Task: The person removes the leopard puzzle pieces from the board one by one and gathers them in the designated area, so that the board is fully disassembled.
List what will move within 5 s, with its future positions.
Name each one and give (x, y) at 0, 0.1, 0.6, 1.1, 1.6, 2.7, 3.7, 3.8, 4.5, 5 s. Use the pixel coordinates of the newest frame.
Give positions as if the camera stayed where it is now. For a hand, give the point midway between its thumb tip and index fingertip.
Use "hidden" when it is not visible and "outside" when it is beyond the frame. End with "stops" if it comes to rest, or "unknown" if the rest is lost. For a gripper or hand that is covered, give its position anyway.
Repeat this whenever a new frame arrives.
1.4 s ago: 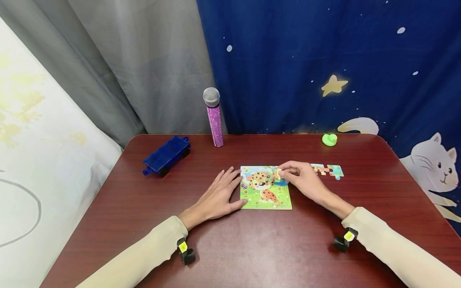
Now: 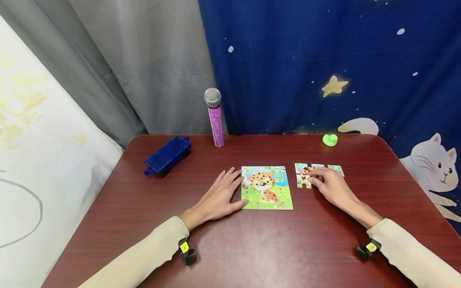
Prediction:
right hand: (305, 176) (305, 176) (306, 178) (297, 178) (281, 181) (270, 185) (265, 189) stops

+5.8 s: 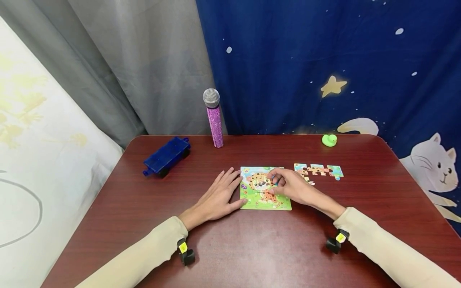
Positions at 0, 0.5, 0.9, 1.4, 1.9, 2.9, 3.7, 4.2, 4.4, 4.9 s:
puzzle piece with leopard muzzle: (265, 186) (264, 185) (264, 185) (264, 185) (267, 183) (294, 185) (324, 181) stops
right hand: (264, 186) (264, 182) (265, 182) (265, 184) (268, 182) (294, 185) (325, 180) (325, 182) (323, 183) (321, 181)

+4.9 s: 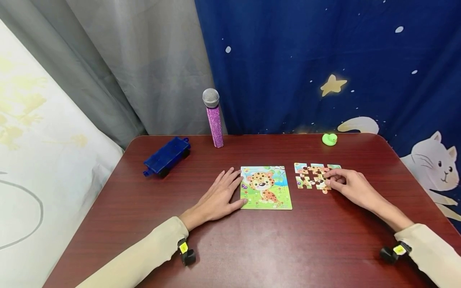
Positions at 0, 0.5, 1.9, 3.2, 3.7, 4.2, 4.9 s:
right hand: (321, 180) (303, 182) (277, 190) (276, 189) (277, 189) (277, 189) (278, 185)

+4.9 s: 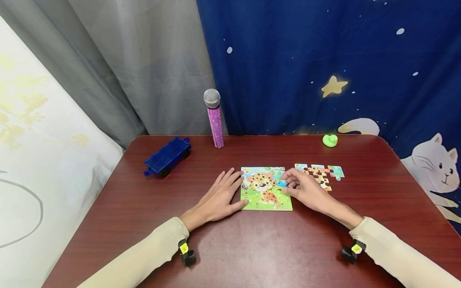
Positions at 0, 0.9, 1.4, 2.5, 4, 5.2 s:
blue and green edge puzzle piece: (280, 186) (280, 185) (280, 185) (297, 181) (340, 184) (341, 185)
right hand: (278, 186) (280, 184) (281, 184) (299, 178) (341, 178) (342, 180)

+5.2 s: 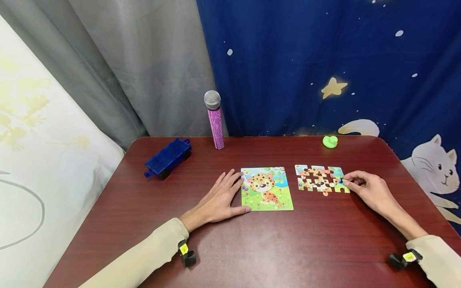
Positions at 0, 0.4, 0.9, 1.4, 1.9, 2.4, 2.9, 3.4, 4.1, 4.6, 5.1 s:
right hand: (342, 181) (342, 181) (341, 178) (317, 180) (293, 185) (273, 191) (259, 196) (255, 200) stops

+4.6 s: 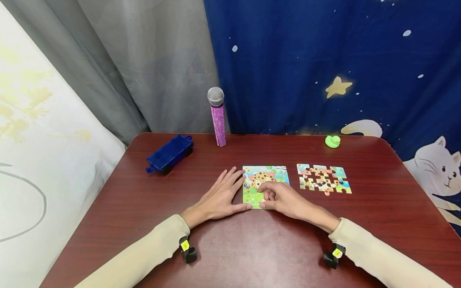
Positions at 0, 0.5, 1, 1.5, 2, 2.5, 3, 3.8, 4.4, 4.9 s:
green grass corner puzzle piece: (254, 198) (254, 197) (254, 197) (255, 196) (255, 196) (256, 196) (262, 196) (287, 193) (302, 196) (310, 199)
right hand: (254, 199) (255, 197) (256, 194) (256, 194) (256, 193) (256, 193) (263, 193) (290, 190) (305, 192) (312, 195)

